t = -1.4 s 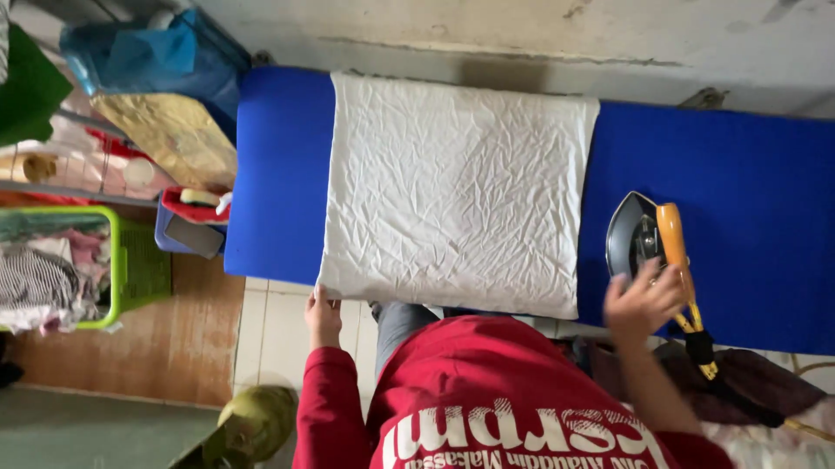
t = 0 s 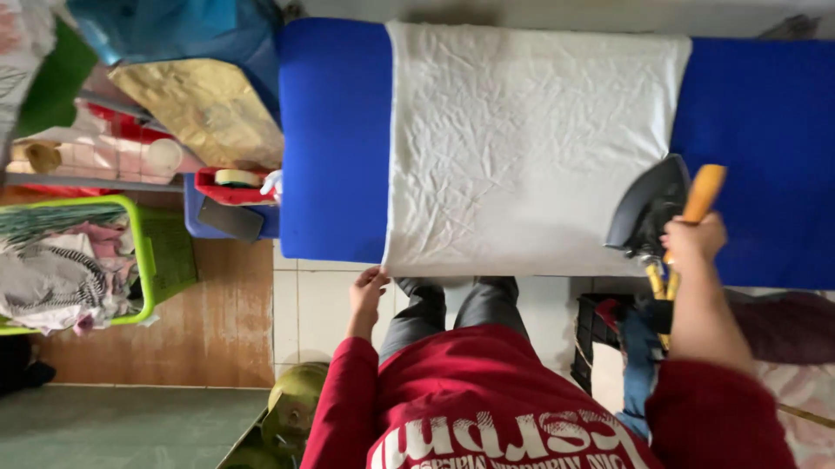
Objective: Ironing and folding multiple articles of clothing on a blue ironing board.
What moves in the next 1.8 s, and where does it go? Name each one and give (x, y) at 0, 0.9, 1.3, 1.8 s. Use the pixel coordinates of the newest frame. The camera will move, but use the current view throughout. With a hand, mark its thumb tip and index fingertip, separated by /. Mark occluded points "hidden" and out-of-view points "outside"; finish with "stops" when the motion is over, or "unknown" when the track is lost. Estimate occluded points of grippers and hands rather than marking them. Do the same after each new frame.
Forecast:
black iron with orange handle: (663, 208) (434, 229) (653, 152) (445, 74)
left hand: (383, 273)/(382, 269) (344, 259)/(341, 255) (372, 251)/(365, 240) (363, 240)/(362, 245)
right hand: (662, 224)/(670, 221) (457, 237)/(451, 230) (671, 153)/(668, 160) (462, 83)/(469, 67)

